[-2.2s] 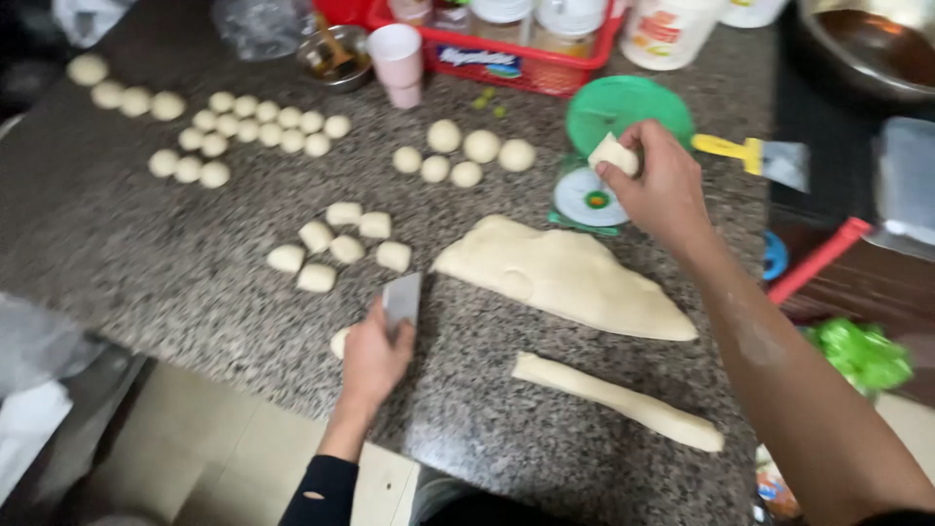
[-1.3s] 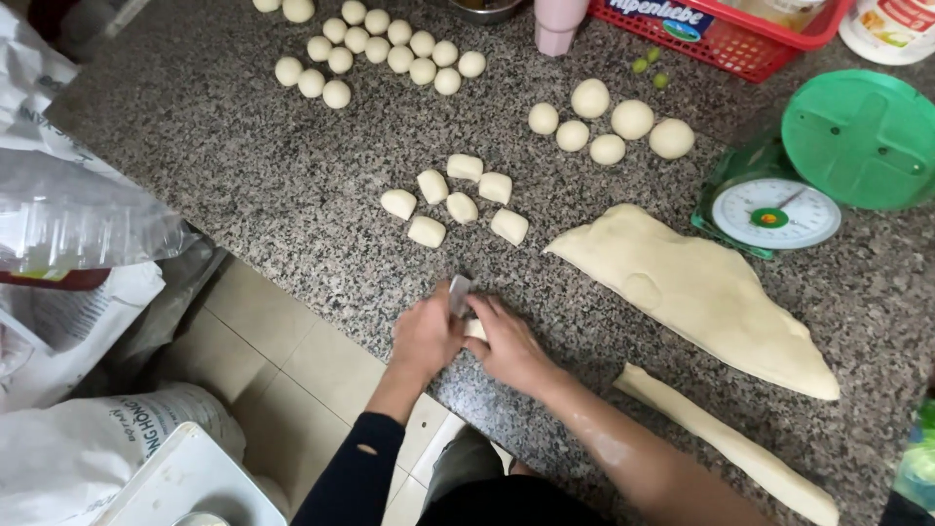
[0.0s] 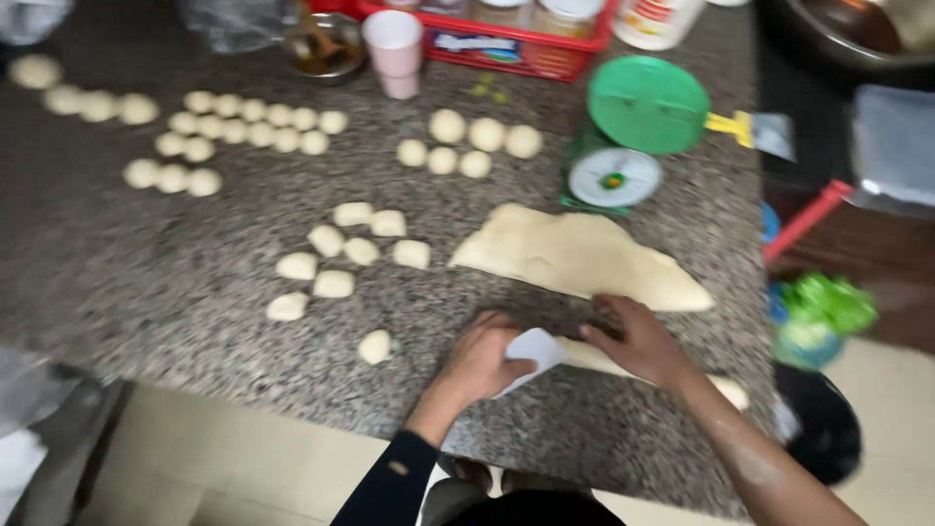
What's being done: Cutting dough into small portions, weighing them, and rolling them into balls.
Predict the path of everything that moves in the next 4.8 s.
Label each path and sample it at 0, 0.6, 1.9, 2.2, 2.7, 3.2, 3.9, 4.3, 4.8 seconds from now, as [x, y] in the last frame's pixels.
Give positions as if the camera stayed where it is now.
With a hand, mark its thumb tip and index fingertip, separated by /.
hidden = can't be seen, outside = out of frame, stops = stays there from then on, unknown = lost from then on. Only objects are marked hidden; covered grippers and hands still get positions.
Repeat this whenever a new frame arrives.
white plastic dough scraper: [533, 355] [582, 384] [496, 332] [497, 315] [439, 361] [518, 286] [539, 275] [542, 270] [378, 318]
narrow dough strip: [643, 368] [623, 373] [552, 351] [552, 351] [566, 360] stops
oval dough portion: hidden hidden hidden [464, 333] [474, 332] [643, 172] [669, 139] [662, 140] [627, 134]
left hand: [532, 369]/[528, 345] [578, 396]/[581, 370] [495, 370]/[482, 340] [492, 343]/[488, 323] [433, 398]/[427, 360] [511, 313]/[502, 278] [534, 302]/[524, 273] [536, 294]/[528, 268] [389, 337]/[361, 314]
right hand: [585, 326]/[593, 300] [627, 392]/[629, 360] [507, 351]/[498, 333] [515, 353]/[493, 325] [476, 350]/[465, 314] [626, 192]/[646, 140] [665, 154]/[689, 107] [688, 126]/[705, 96] [614, 150]/[627, 129]

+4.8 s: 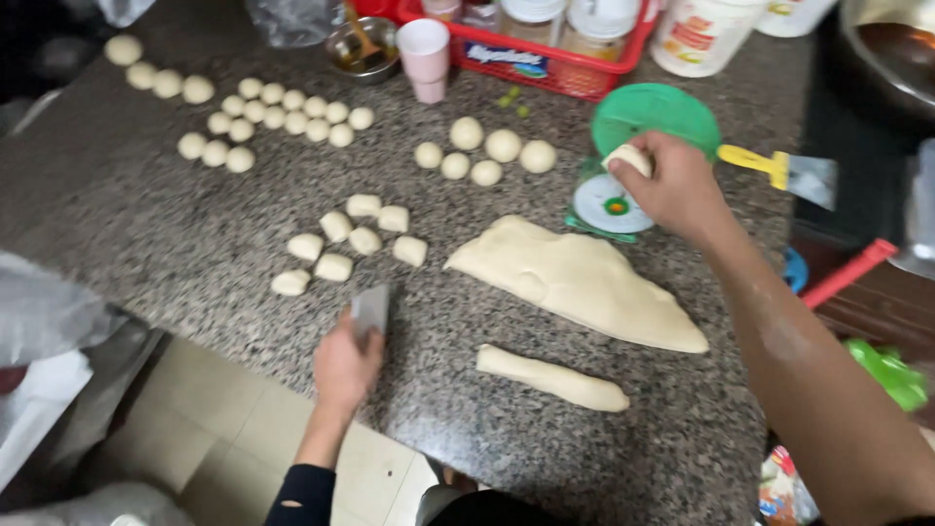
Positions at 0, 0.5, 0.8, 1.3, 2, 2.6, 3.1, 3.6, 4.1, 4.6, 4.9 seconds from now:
white plastic dough scraper: [370, 311] [350, 311] [357, 307] [366, 310] [398, 356] [503, 343] [517, 325] [449, 371] [491, 303] [517, 284] [503, 290]
oval dough portion: [628, 159] [419, 297] [397, 323] [408, 324] [373, 281] stops
pillow-shaped dough portion: hidden hidden hidden hidden hidden hidden [484, 340] [487, 352] [646, 182] [665, 173] [659, 164]
left hand: [377, 330]/[355, 305] [355, 325]/[333, 313] [366, 325]/[343, 314] [369, 336]/[354, 311] [403, 382]/[376, 348] [492, 374]/[490, 352] [513, 355]/[507, 321] [435, 400]/[441, 365] [483, 327]/[477, 297] [516, 304]/[507, 271] [502, 311]/[492, 279]
right hand: [613, 173]/[629, 154] [412, 296]/[411, 287] [393, 336]/[383, 319] [396, 333]/[396, 314] [448, 290]/[454, 268] [515, 370]/[514, 352] [520, 371]/[511, 346] [486, 373]/[480, 333] [627, 199]/[654, 155] [663, 184]/[700, 137] [654, 176]/[684, 146]

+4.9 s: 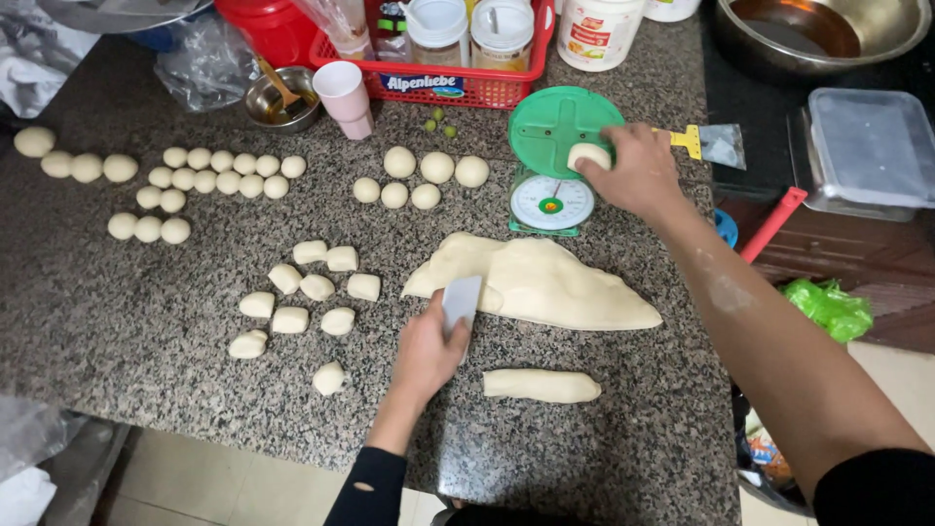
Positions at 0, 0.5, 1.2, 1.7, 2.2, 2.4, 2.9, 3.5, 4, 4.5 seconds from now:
white plastic dough scraper: [462, 301] [372, 375] [388, 376] [392, 369] [414, 350] [444, 348] [458, 330] [404, 370] [466, 312] [469, 309]
narrow dough strip: [541, 384] [541, 384] [505, 371] [464, 363] [455, 361] [460, 363] [471, 358] [484, 389] stops
pillow-shaped dough portion: [589, 156] [364, 204] [304, 346] stops
pillow-shaped dough portion: hidden hidden hidden hidden hidden hidden [426, 354] [438, 352] [588, 169] [586, 166]
left hand: [463, 321]/[449, 292] [375, 395]/[351, 364] [391, 395]/[376, 369] [397, 388]/[377, 360] [413, 384]/[403, 358] [437, 388]/[430, 361] [455, 362]/[449, 335] [403, 400]/[390, 368] [461, 341]/[449, 310] [463, 335]/[456, 305]
right hand: [583, 168]/[605, 136] [329, 230]/[334, 189] [490, 390]/[501, 344] [451, 381]/[464, 351] [456, 379]/[459, 355] [464, 375]/[456, 358] [465, 385]/[456, 355] [430, 369]/[428, 344] [578, 179]/[598, 139] [594, 165]/[613, 134]

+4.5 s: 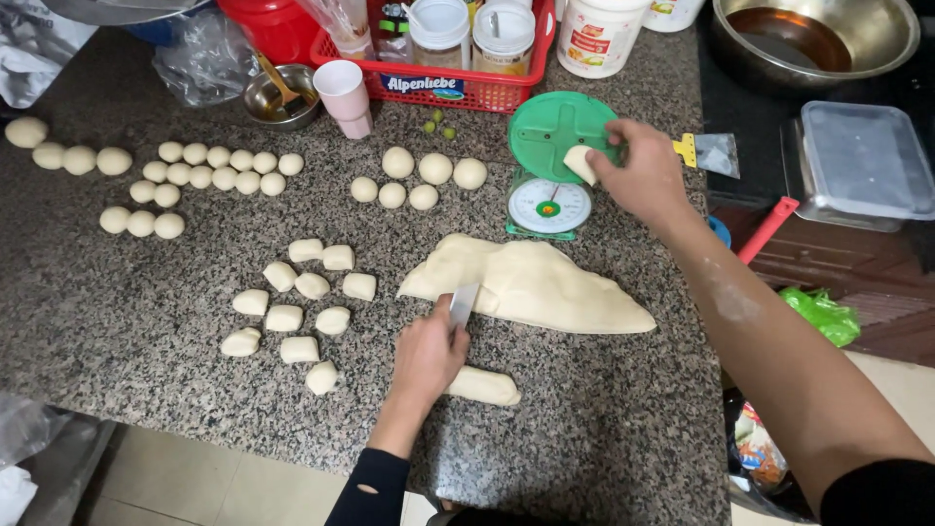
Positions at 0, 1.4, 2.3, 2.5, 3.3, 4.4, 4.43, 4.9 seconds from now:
white plastic dough scraper: [463, 304] [395, 389] [480, 352] [490, 331] [446, 340] [448, 324] [444, 328] [326, 385]
narrow dough strip: [481, 386] [481, 386] [486, 371] [503, 382] [493, 392] stops
pillow-shaped dough portion: [581, 162] [261, 381] stops
small dough portion: hidden hidden hidden [452, 352] [539, 221] [588, 164] [587, 166] [294, 196]
left hand: [456, 330]/[449, 300] [398, 415]/[388, 392] [485, 382]/[469, 357] [481, 359]/[476, 338] [438, 373]/[428, 333] [441, 356]/[431, 312] [436, 360]/[425, 318] [329, 414]/[309, 373]
right hand: [589, 161]/[609, 130] [424, 352]/[432, 324] [490, 383]/[480, 356] [493, 391]/[480, 357] [524, 236]/[537, 191] [581, 165]/[601, 145] [577, 171]/[598, 150] [267, 210]/[267, 169]

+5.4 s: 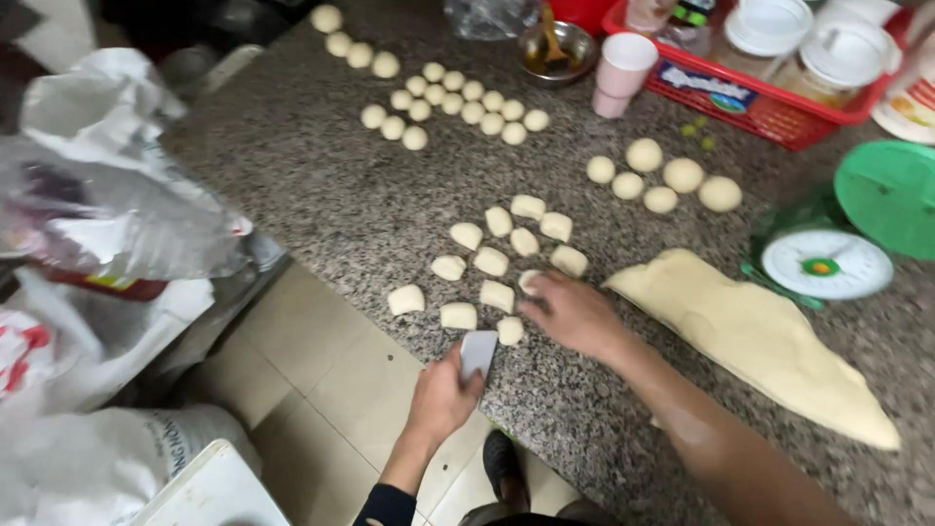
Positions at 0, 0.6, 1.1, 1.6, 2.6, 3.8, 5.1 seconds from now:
white plastic dough scraper: [478, 354] [504, 350] [458, 369] [625, 388] [661, 409] stops
narrow dough strip: [650, 420] [627, 388] [532, 352] [849, 380] [855, 422] hidden hidden
small rounded dough scrap: [510, 330] [517, 348] [523, 363] [814, 390] hidden hidden hidden
small dough portion: [406, 300] [406, 300] [406, 300] [406, 300] [406, 300] [324, 186] hidden
left hand: [477, 375]/[466, 339] [515, 355]/[508, 330] [470, 376]/[456, 354] [647, 399]/[638, 371] [453, 350]/[445, 331] [321, 189]/[324, 162] [359, 164]/[361, 164]
right hand: [521, 304]/[529, 284] [610, 399]/[618, 380] [524, 359]/[530, 343] [831, 370]/[851, 357] [586, 287]/[593, 268] [388, 166]/[399, 165] [363, 182]/[389, 164]

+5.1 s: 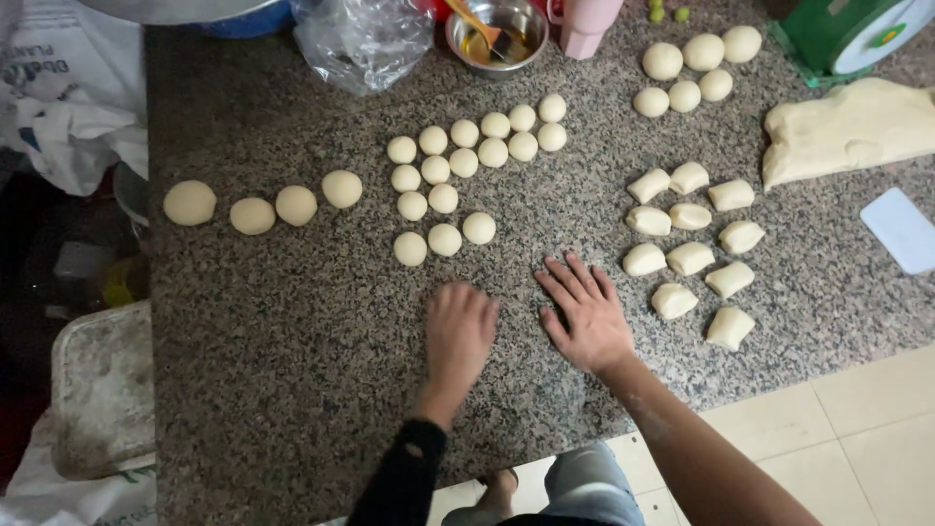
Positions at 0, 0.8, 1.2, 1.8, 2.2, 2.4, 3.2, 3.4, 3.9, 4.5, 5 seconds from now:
small dough portion: hidden hidden [425, 321] [426, 330] [427, 336] [427, 340] [426, 346] [425, 345] [424, 342] [422, 338] [424, 320]
left hand: [492, 303]/[477, 302] [461, 296]/[449, 303] [453, 317]/[441, 321] [470, 316]/[459, 323] [454, 301]/[442, 308] [455, 338]/[447, 337] [451, 337]/[439, 337] [451, 298]/[440, 302] [469, 335]/[456, 341] [447, 335]/[441, 333] [443, 309]/[434, 311]

